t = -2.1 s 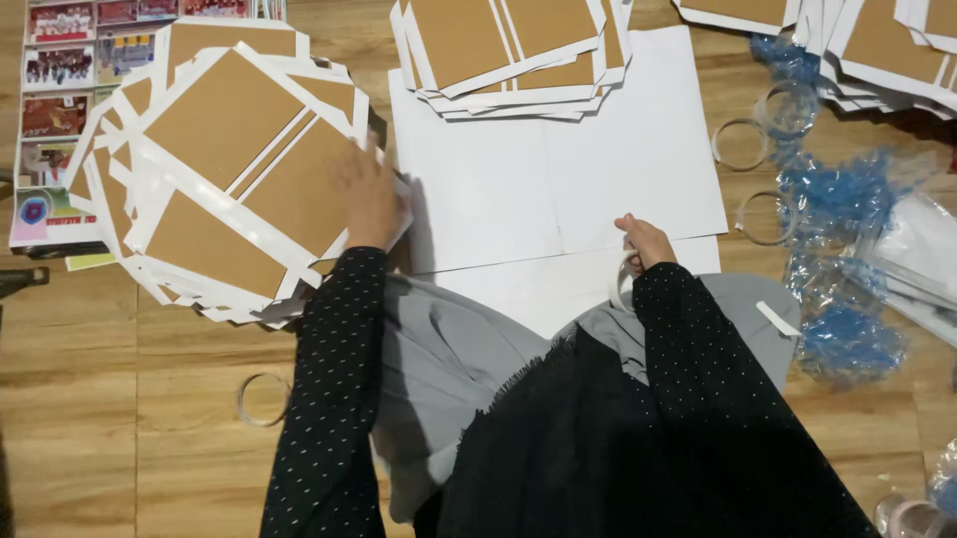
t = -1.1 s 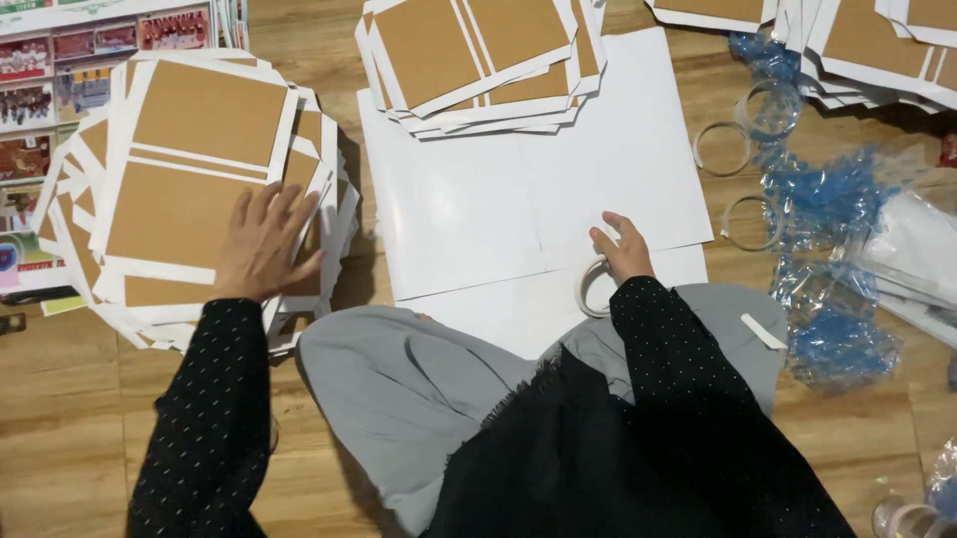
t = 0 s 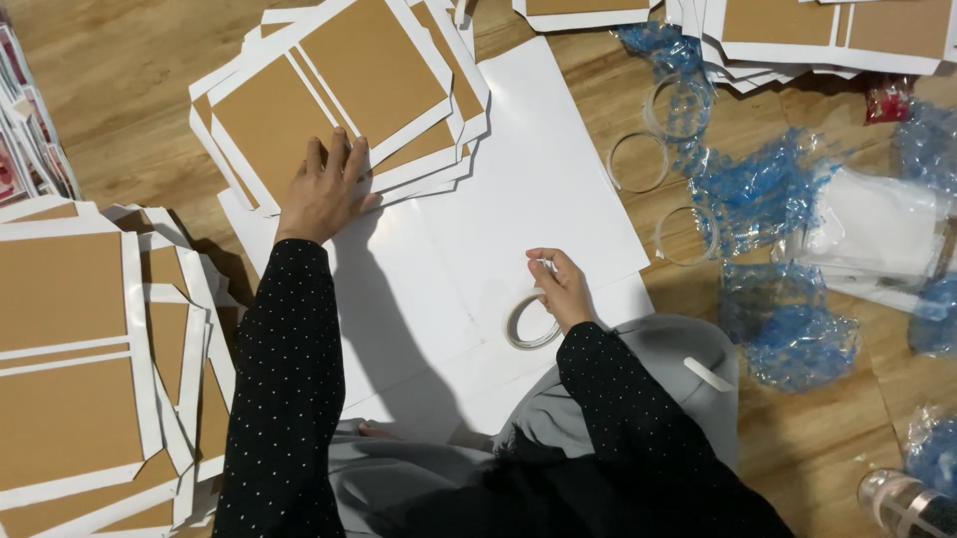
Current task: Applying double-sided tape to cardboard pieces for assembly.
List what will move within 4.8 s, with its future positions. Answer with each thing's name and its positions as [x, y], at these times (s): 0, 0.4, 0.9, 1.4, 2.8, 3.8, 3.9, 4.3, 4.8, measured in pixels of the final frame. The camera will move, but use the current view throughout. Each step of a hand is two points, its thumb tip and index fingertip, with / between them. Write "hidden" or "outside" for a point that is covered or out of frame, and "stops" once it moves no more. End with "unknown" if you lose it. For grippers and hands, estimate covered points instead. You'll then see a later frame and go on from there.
roll of white double-sided tape: [534, 320] [531, 322] [530, 321] [577, 317] [554, 344] [505, 398] [499, 395] [464, 382] [449, 380]
brown cardboard cover with white flaps: [325, 94] [326, 100] [314, 108] [430, 269] [419, 237] [436, 263] stops
brown cardboard cover with white flaps: [344, 127] [339, 128] [324, 131] [408, 243] [384, 203] stops
left hand: [375, 195]/[361, 139] [366, 183]/[371, 136] [332, 167]/[341, 131] [453, 370]/[446, 324] [454, 323]/[435, 277] [467, 363]/[463, 353] [457, 367]/[453, 358] [366, 363]/[361, 355] [390, 363]/[387, 354]
right hand: [534, 261]/[529, 255] [526, 268]/[524, 261] [529, 263]/[524, 264] [598, 271]/[613, 256] [527, 300]/[544, 257] [468, 383]/[468, 366] [462, 370]/[465, 367] [424, 365]/[432, 359] [408, 359]/[415, 355]

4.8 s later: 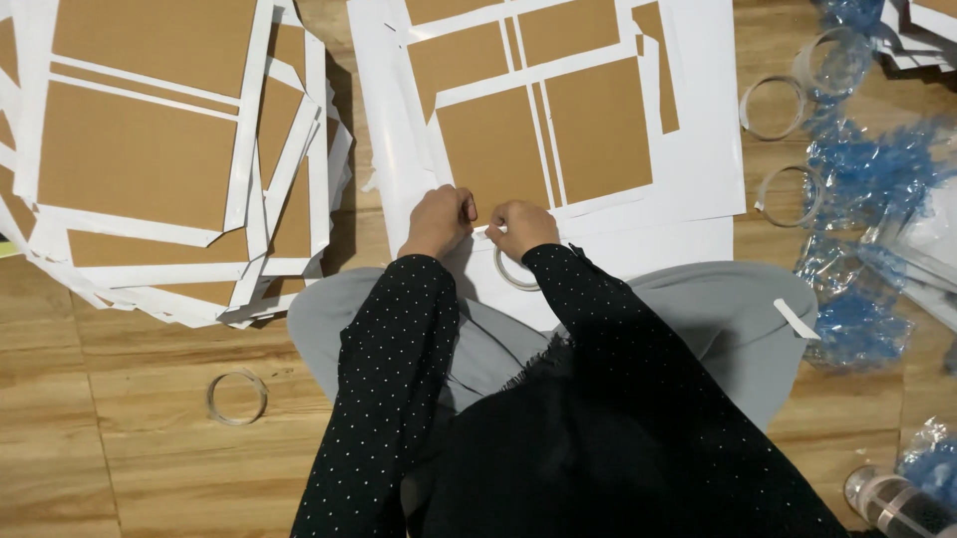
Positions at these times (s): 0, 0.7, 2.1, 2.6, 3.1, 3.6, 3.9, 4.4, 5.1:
roll of white double-sided tape: [520, 263] [517, 261] [682, 220] [681, 221] [676, 219] [674, 221] [673, 222] [672, 224] hidden
left hand: [467, 230]/[468, 219] [471, 231]/[470, 215] [466, 228]/[467, 201] [467, 221]/[469, 203] [463, 225]/[465, 200] [616, 252]/[619, 198] [567, 276]/[536, 230] [610, 239]/[607, 205] [621, 220]/[644, 187]
right hand: [490, 229]/[494, 229] [491, 229]/[493, 227] [653, 192]/[664, 190] [660, 187]/[662, 191] [665, 183]/[664, 190] [656, 188]/[658, 185] [658, 184]/[662, 184] stops

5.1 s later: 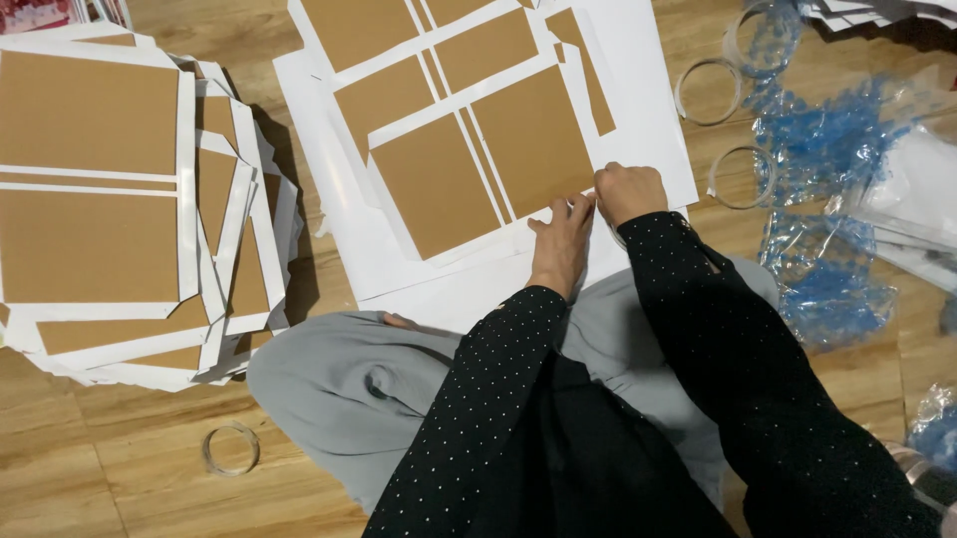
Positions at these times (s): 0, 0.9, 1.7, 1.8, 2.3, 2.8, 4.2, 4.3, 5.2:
roll of white double-sided tape: hidden [607, 248] [597, 269] [595, 272] [588, 285] [547, 277] [536, 275] [536, 275] [620, 226]
brown cardboard cover with white flaps: [484, 164] [485, 170] [490, 142] [489, 135] [482, 131] [491, 131] stops
left hand: [572, 233]/[588, 198] [413, 233]/[384, 232] [416, 118]/[397, 50] [381, 59]/outside [483, 257]/[503, 229] [482, 252]/[482, 243] [493, 258]/[488, 243] [499, 255]/[492, 244] [483, 246]/[483, 222]
right hand: [606, 187]/[608, 193] [577, 167]/[611, 159] [519, 282]/[528, 245] [513, 280]/[524, 246] [587, 253]/[574, 246] [511, 257]/[516, 252] [511, 240]/[514, 242] [511, 240]/[515, 242] [584, 213]/[594, 202]

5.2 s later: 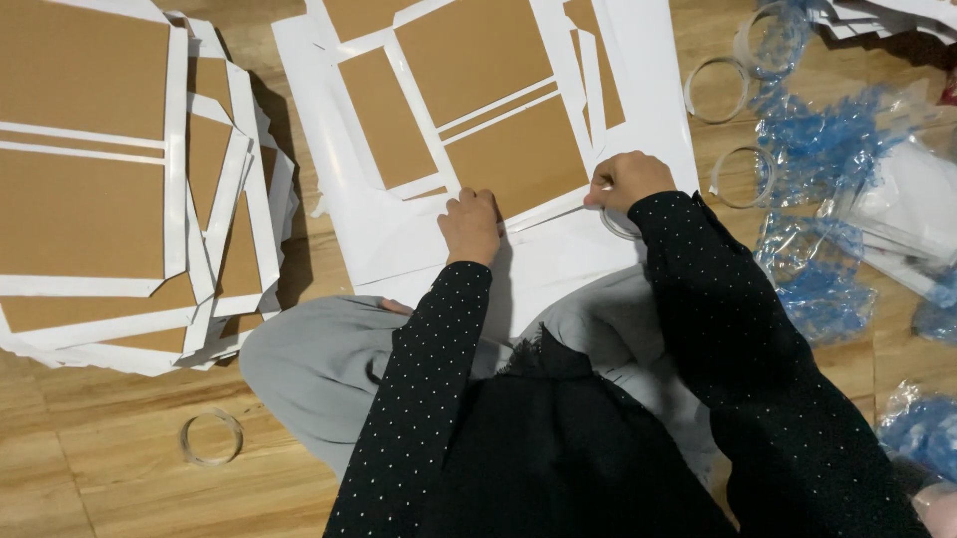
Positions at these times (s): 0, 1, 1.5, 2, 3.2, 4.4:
brown cardboard cover with white flaps: [498, 111] [498, 111] [498, 111] [498, 111] [498, 111] [533, 134]
left hand: [483, 229]/[483, 205] [488, 232]/[484, 206] [484, 230]/[484, 207] [481, 232]/[484, 207] [561, 221]/[581, 197] [478, 213]/[453, 184]
right hand: [589, 200]/[598, 188] [593, 196]/[597, 190] [597, 195]/[600, 192] [596, 193]/[599, 192] [592, 190]/[595, 185] [583, 230]/[606, 194]

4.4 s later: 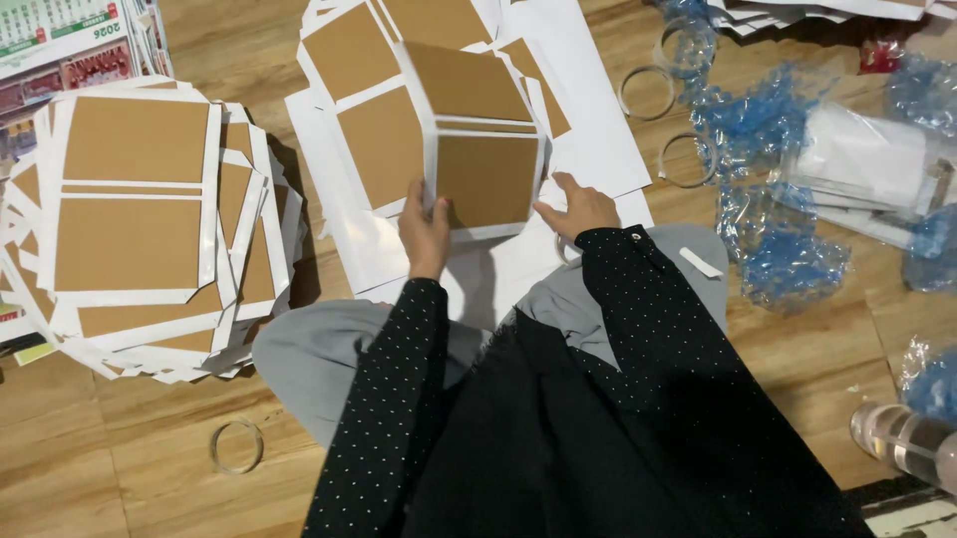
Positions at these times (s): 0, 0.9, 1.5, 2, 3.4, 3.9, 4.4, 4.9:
roll of white double-sided tape: hidden [579, 239] [505, 239] [491, 258] [472, 263] [473, 264] [472, 265] hidden
brown cardboard cover with white flaps: [481, 131] [462, 149] [469, 156] stops
left hand: [443, 199]/[420, 179] [407, 235]/[406, 200] [457, 221]/[457, 225] [409, 231]/[399, 214] [421, 245]/[421, 234] [421, 247]/[421, 234] [432, 248]/[420, 232] [437, 246]/[420, 223]
right hand: [537, 206]/[558, 177] [549, 199]/[558, 164] [490, 217]/[484, 218] [463, 231]/[468, 231] [444, 239]/[446, 238] [443, 239]/[446, 237] [443, 240]/[445, 238] [470, 235]/[465, 203]

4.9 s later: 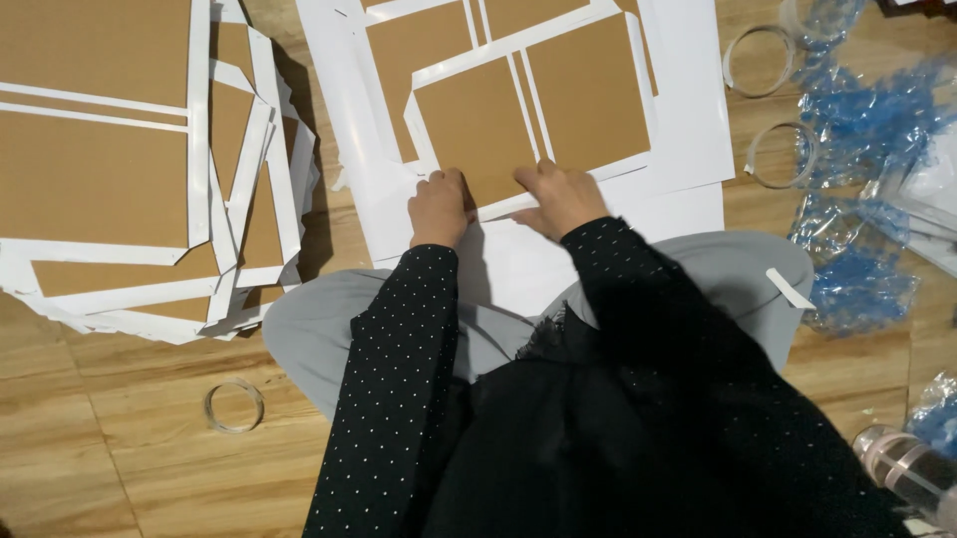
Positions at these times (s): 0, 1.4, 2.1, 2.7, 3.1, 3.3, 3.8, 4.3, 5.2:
roll of white double-sided tape: hidden [681, 193] hidden hidden [710, 164] [658, 199] [648, 238] [644, 244] [620, 237]
brown cardboard cover with white flaps: [531, 114] [531, 114] [531, 114] [531, 114] [531, 114] [531, 114] [527, 132] [524, 136] [484, 79]
left hand: [471, 217]/[454, 187] [468, 220]/[455, 196] [509, 192]/[509, 174] [604, 202]/[630, 166] [616, 214]/[636, 161] [593, 220]/[589, 169] [457, 201]/[432, 194] [454, 190]/[422, 190] [485, 203]/[436, 178]
right hand: [519, 217]/[518, 177] [650, 162]/[657, 156] [653, 140]/[655, 151] [638, 159]/[645, 149] [709, 68]/[728, 79] [647, 100]/[673, 101] [608, 182]/[645, 149] [603, 204]/[623, 190] [604, 180]/[605, 154]

